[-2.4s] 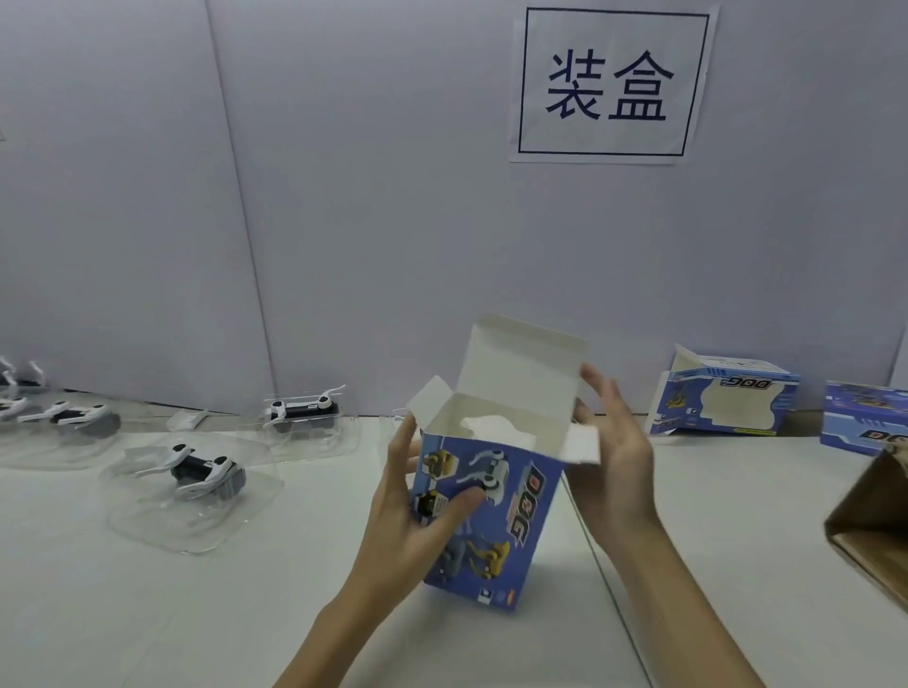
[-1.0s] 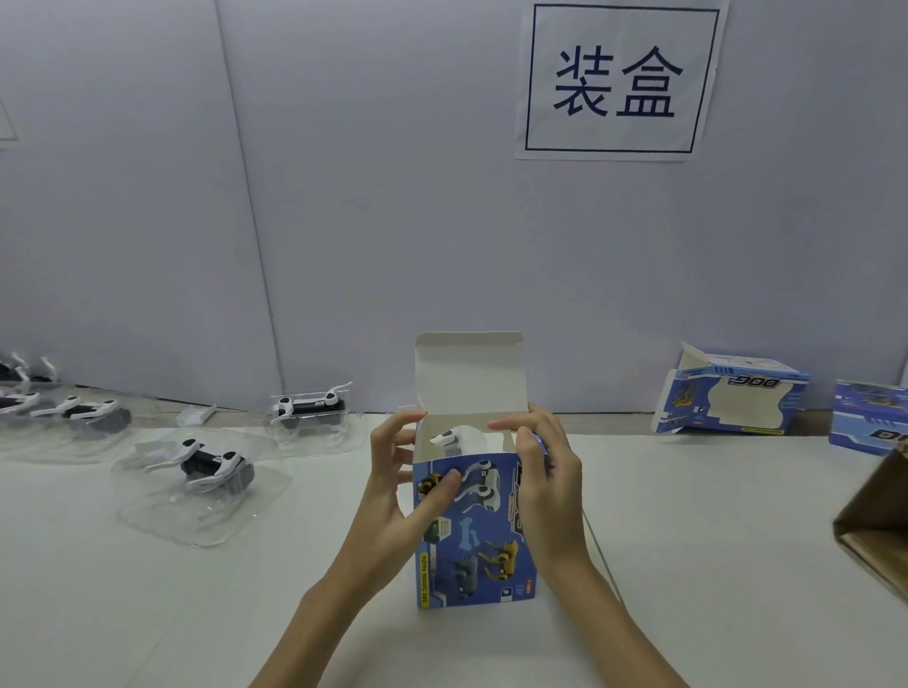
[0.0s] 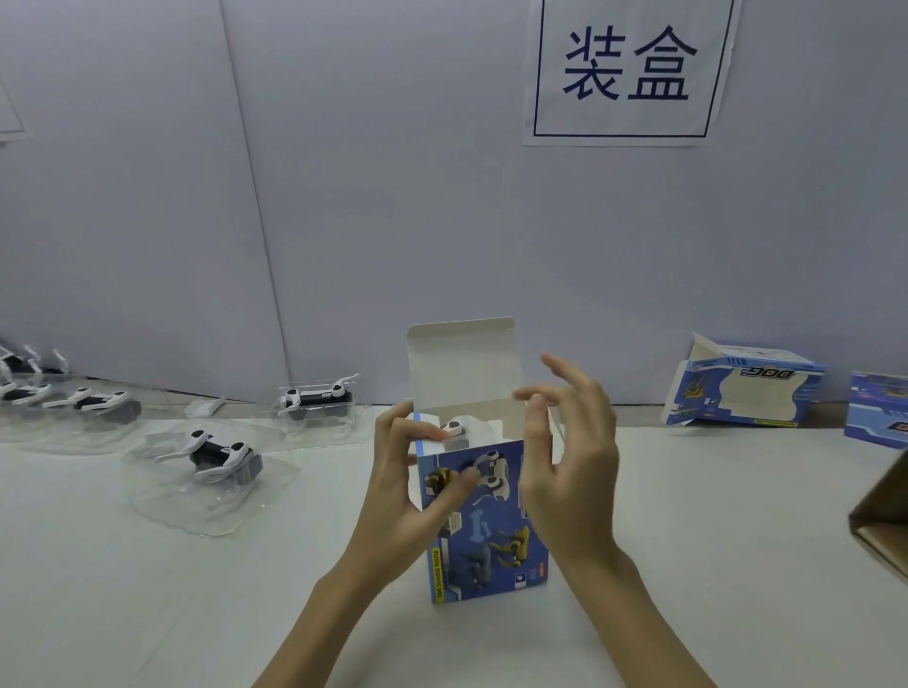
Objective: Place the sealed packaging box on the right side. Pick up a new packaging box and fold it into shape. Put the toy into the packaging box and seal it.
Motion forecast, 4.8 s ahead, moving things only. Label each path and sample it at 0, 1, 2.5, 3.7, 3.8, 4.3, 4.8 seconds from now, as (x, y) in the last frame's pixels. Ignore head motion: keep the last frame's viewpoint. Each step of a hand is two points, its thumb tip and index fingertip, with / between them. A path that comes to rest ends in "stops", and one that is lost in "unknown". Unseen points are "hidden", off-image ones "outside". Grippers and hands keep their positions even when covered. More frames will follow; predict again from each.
blue DOG packaging box: (482, 511) (490, 508) (373, 423) (400, 422) (402, 426) (400, 434) (407, 438)
robot dog toy in clear tray: (460, 433) hidden (473, 456) (531, 535) (524, 536) (505, 503) (505, 507)
left hand: (470, 467)/(448, 435) (451, 440)/(456, 416) (384, 452)/(360, 384) (392, 488)/(408, 415) (387, 495)/(412, 421) (407, 496)/(429, 421) (434, 463)/(447, 428)
right hand: (537, 400)/(518, 393) (561, 412)/(530, 411) (504, 437)/(512, 450) (527, 484)/(517, 490) (523, 485)/(510, 482) (520, 456)/(513, 439) (524, 455)/(517, 433)

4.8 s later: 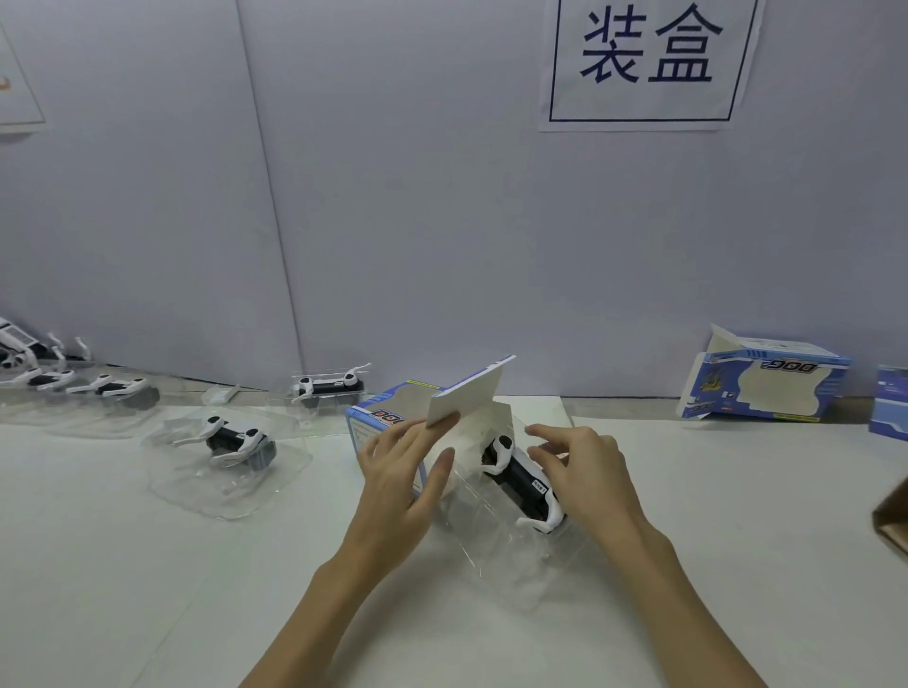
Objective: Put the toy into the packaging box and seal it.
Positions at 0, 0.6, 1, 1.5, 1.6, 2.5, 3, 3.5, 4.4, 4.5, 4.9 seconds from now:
blue DOG packaging box: (418, 426) (462, 438) (471, 450) (486, 438) (489, 439) (496, 491) (498, 490) (499, 488) (420, 446) (420, 446) (413, 454)
robot dog toy in clear tray: (516, 496) (521, 502) (491, 474) (483, 439) (489, 433) (494, 415) (493, 418) hidden hidden hidden hidden
left hand: (445, 450)/(458, 416) (535, 534)/(512, 453) (455, 469)/(484, 445) (477, 468)/(450, 397) (490, 487)/(448, 389) (477, 450)/(468, 421) (478, 429)/(448, 392) (462, 425)/(456, 407) (486, 491)/(435, 385) (483, 496)/(437, 387) (488, 503)/(445, 390)
right hand: (536, 445)/(529, 422) (585, 440)/(571, 412) (560, 429)/(521, 435) (509, 425)/(512, 405) (533, 406)/(529, 409) (539, 403)/(515, 428) (551, 397)/(532, 371) (538, 408)/(526, 394) (492, 435)/(501, 423) (492, 431)/(500, 419) (488, 434)/(492, 385)

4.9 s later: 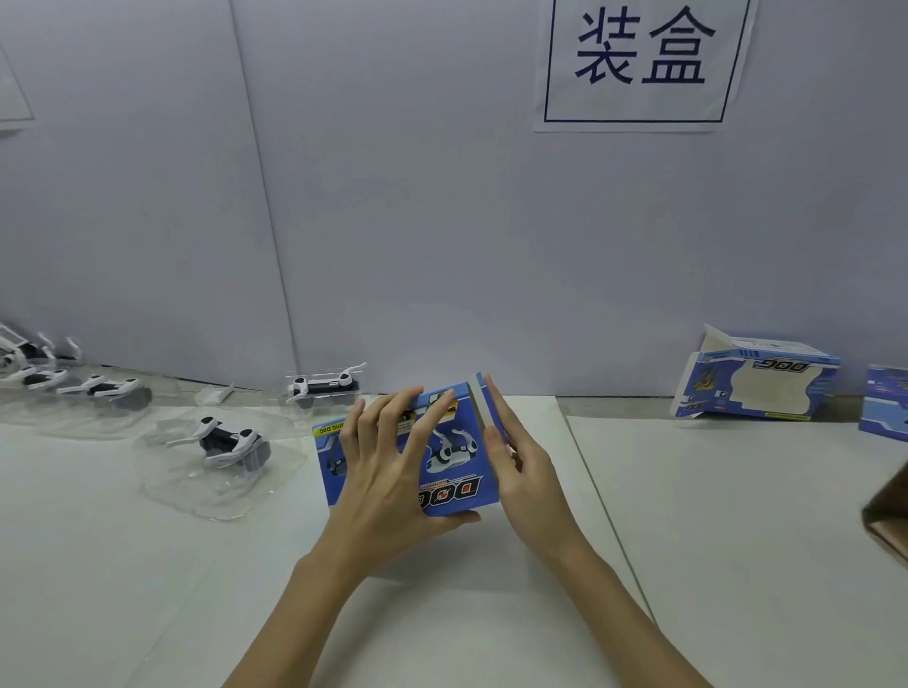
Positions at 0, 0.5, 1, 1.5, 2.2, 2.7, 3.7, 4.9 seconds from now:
left hand: (483, 503)/(440, 389) (486, 502)/(477, 412) (488, 504)/(470, 428) (482, 501)/(459, 421) (482, 468)/(450, 398) (474, 469)/(441, 400) (471, 466)/(442, 386) (471, 460)/(448, 395)
right hand: (484, 434)/(488, 385) (490, 436)/(489, 391) (484, 433)/(484, 395) (477, 435)/(475, 386) (479, 426)/(469, 383) (447, 455)/(469, 378) (450, 452)/(467, 388) (467, 443)/(465, 391)

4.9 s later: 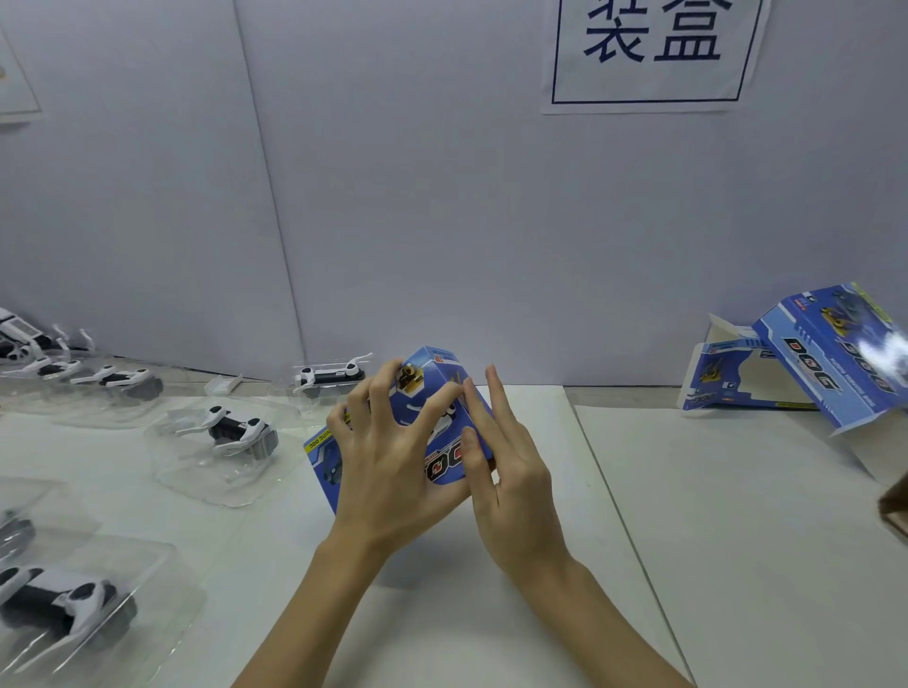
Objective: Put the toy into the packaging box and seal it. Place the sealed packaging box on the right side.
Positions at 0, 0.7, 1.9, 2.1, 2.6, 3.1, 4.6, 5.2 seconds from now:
blue DOG packaging box: (402, 433) (418, 422) (480, 421) (470, 421) (453, 420) (775, 294) hidden hidden
robot dog toy in clear tray: hidden hidden (484, 415) (476, 416) (460, 406) (771, 286) hidden hidden
blue DOG packaging box: (741, 372) (741, 372) (741, 372) (741, 372) (741, 372) hidden (563, 372) (503, 432)
left hand: (476, 448)/(453, 384) (486, 465)/(442, 370) (450, 428)/(436, 393) (436, 428)/(433, 400) (399, 406)/(400, 392) (368, 404)/(406, 417) (478, 479)/(428, 401) (490, 456)/(426, 370)
right hand: (471, 431)/(470, 379) (478, 432)/(489, 386) (560, 383)/(531, 390) (551, 385)/(519, 395) (522, 407)/(508, 448) (749, 342)/(730, 354) (668, 317)/(766, 292) (576, 378)/(575, 345)

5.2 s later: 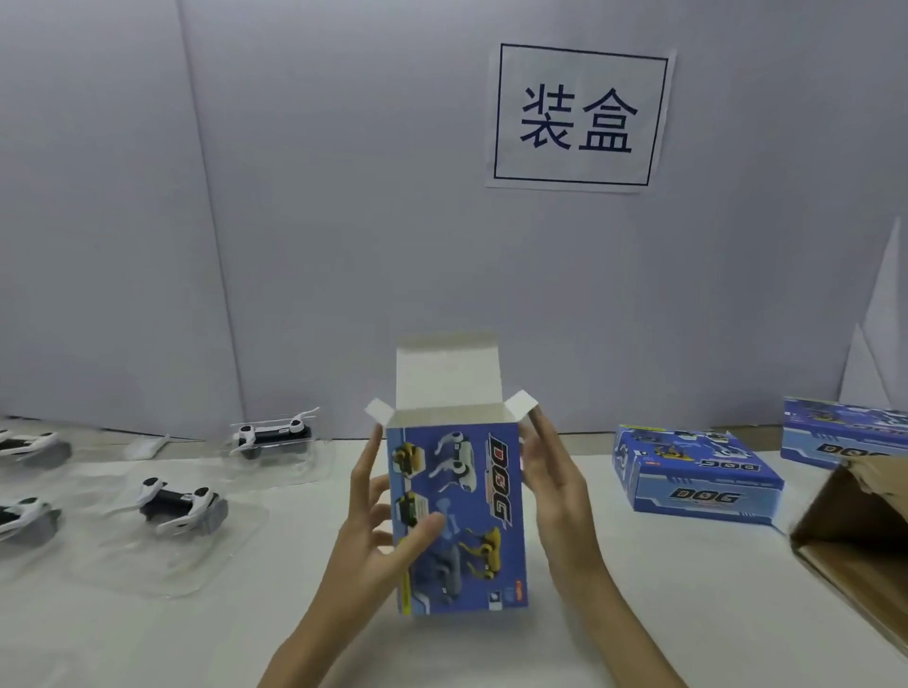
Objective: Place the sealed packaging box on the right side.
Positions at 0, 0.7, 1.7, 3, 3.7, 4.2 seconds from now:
blue DOG packaging box: (458, 504) (459, 532) (455, 551) stops
left hand: (444, 521)/(378, 432) (457, 551)/(394, 433) (443, 500)/(440, 465) (428, 492)/(426, 456) (439, 500)/(406, 450) (433, 500)/(397, 452)
right hand: (525, 438)/(522, 403) (483, 476)/(507, 409) (517, 450)/(516, 412) (498, 468)/(485, 445) (506, 473)/(500, 432) (505, 481)/(508, 446)

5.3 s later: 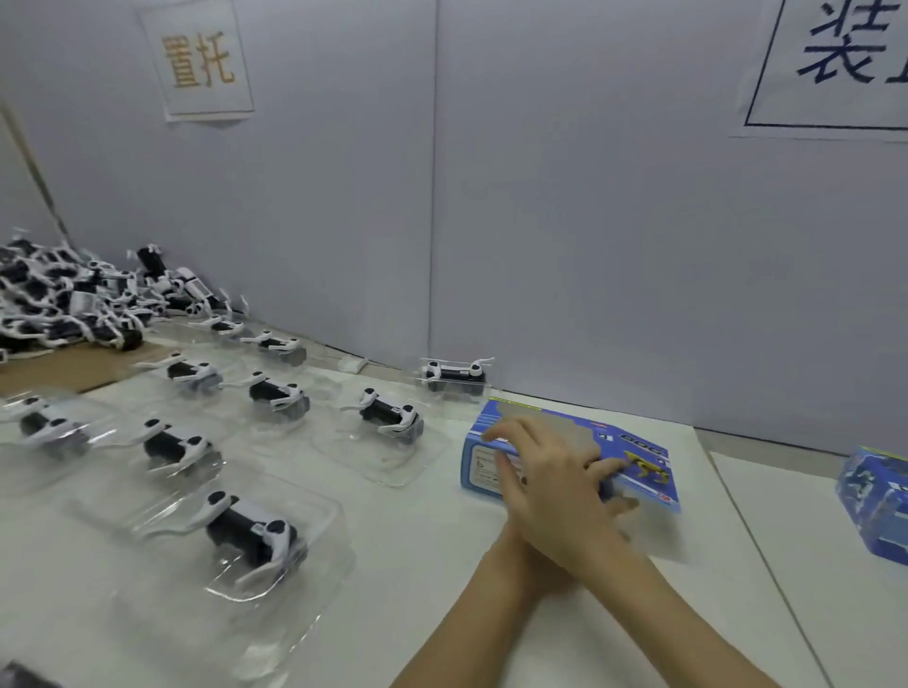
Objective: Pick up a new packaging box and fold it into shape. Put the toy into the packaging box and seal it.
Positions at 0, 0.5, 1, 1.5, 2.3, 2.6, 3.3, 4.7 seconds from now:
blue DOG packaging box: hidden hidden (539, 448) (506, 427) (495, 423) (524, 434) (595, 461) (653, 505)
robot dog toy in clear tray: (384, 426) (385, 419) (625, 385) (698, 421) (630, 446) (626, 469) (614, 468) (652, 423)
right hand: (506, 451)/(488, 437) (377, 442)/(395, 408) (626, 439)/(653, 406) (750, 448)/(729, 442) (656, 494)/(662, 450) (634, 506)/(642, 453) (648, 467)/(652, 455) (682, 437)/(692, 404)

